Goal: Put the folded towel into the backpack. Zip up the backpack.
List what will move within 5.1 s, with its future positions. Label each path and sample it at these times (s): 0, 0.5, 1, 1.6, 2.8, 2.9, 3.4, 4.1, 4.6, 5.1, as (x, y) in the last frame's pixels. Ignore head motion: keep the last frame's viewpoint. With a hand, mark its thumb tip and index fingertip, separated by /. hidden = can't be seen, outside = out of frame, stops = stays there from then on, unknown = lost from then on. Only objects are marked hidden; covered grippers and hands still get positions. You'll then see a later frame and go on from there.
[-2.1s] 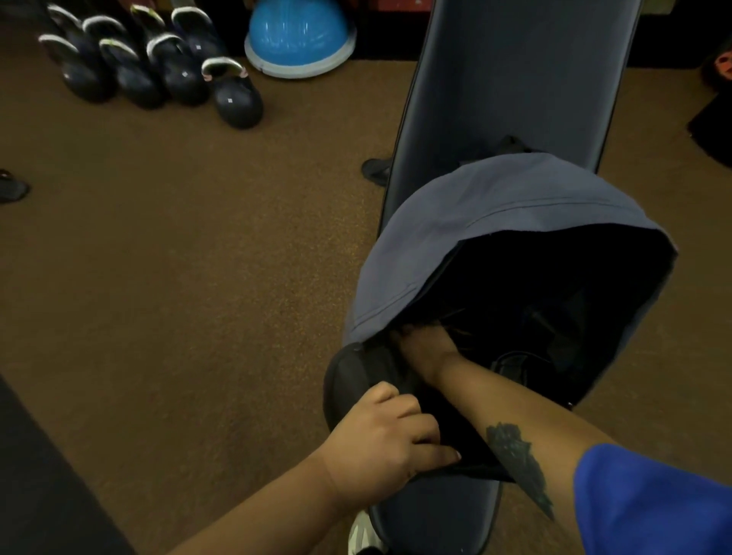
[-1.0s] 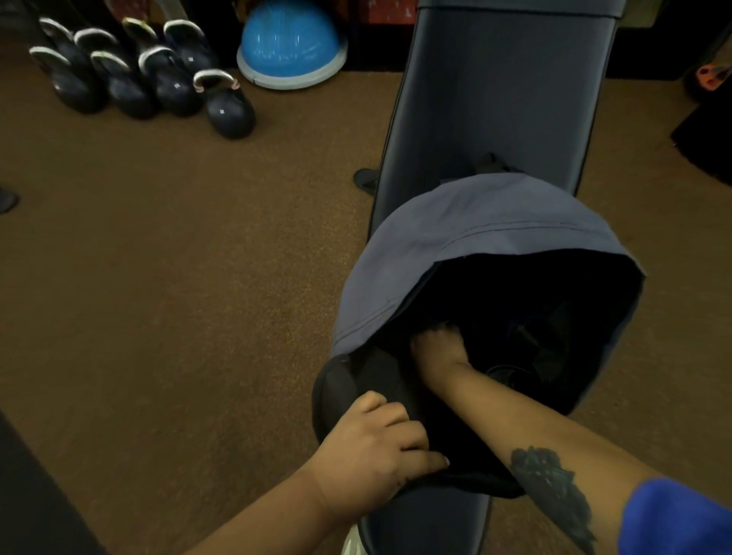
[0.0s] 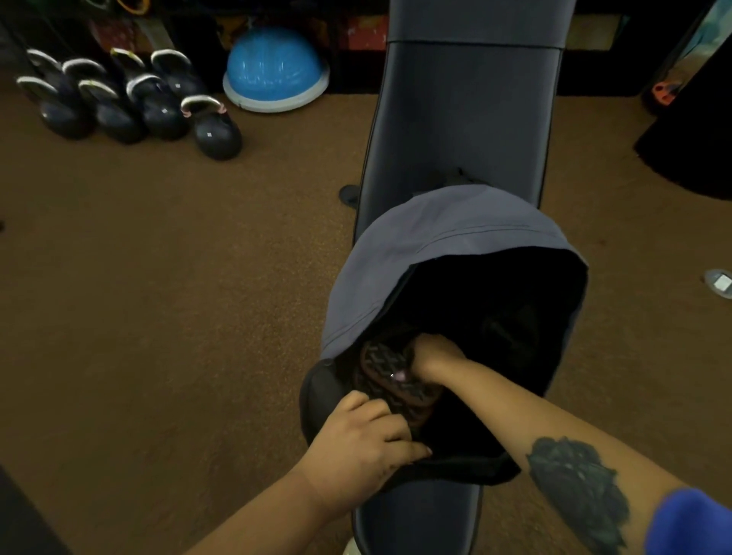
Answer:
blue-gray JanSport backpack: (444, 334) (452, 328) (453, 329) (452, 331) (426, 363) (427, 358) (434, 336) (437, 330) (437, 329) (455, 327)
dark brown patterned folded towel: (395, 378) (372, 377) (372, 377) (372, 377) hidden hidden hidden hidden hidden hidden
left hand: (415, 455)/(435, 454) (414, 453)/(435, 457) (418, 453)/(437, 459) (422, 453)/(436, 453) (316, 377)/(314, 385) (315, 367)/(313, 371) (317, 339)/(334, 347) (324, 373)/(325, 359) (335, 365)/(341, 374) (318, 361)/(321, 365)
right hand: (393, 377)/(408, 358) (398, 377)/(403, 350) (397, 385)/(399, 368) (396, 378)/(394, 355) (516, 458)/(509, 463) (530, 432)/(515, 439) (555, 366)/(568, 353) (443, 283)/(462, 299) (445, 302)/(457, 318) (463, 290)/(468, 274)

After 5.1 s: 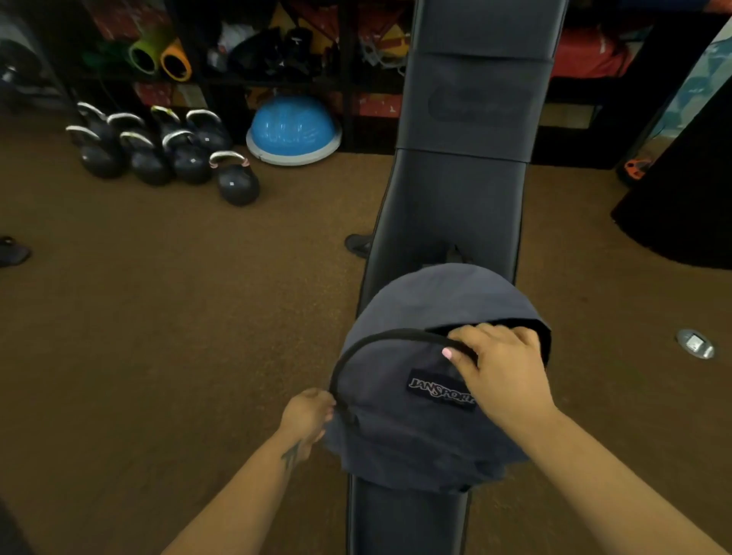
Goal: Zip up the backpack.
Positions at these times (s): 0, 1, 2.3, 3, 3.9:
left hand: (328, 400)/(332, 404) (321, 401)/(328, 392) (323, 378)/(325, 368) (326, 368)/(330, 371) (330, 383)/(331, 384)
right hand: (446, 350)/(450, 338) (319, 408)/(322, 409) (330, 385)/(337, 394) (358, 397)/(350, 379) (333, 371)/(335, 366)

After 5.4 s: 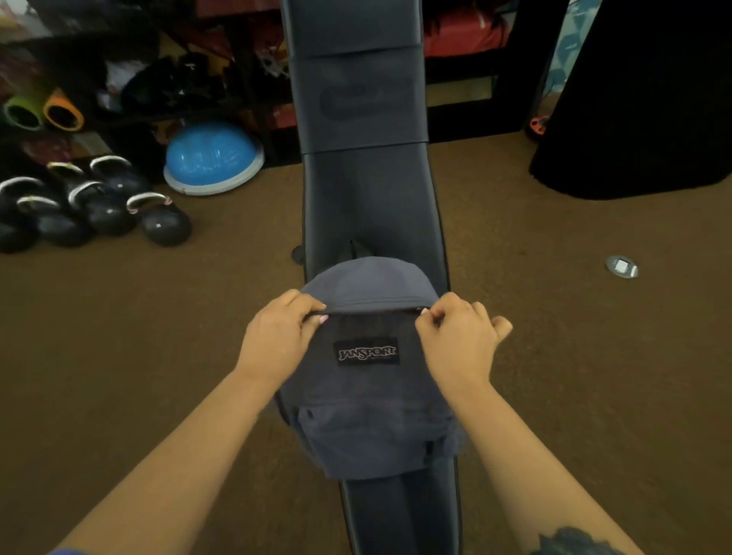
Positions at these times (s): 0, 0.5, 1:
left hand: (320, 318)/(319, 310) (399, 306)/(391, 303) (397, 297)/(393, 295)
right hand: (432, 312)/(434, 324) (456, 316)/(457, 330) (486, 389)/(485, 399)

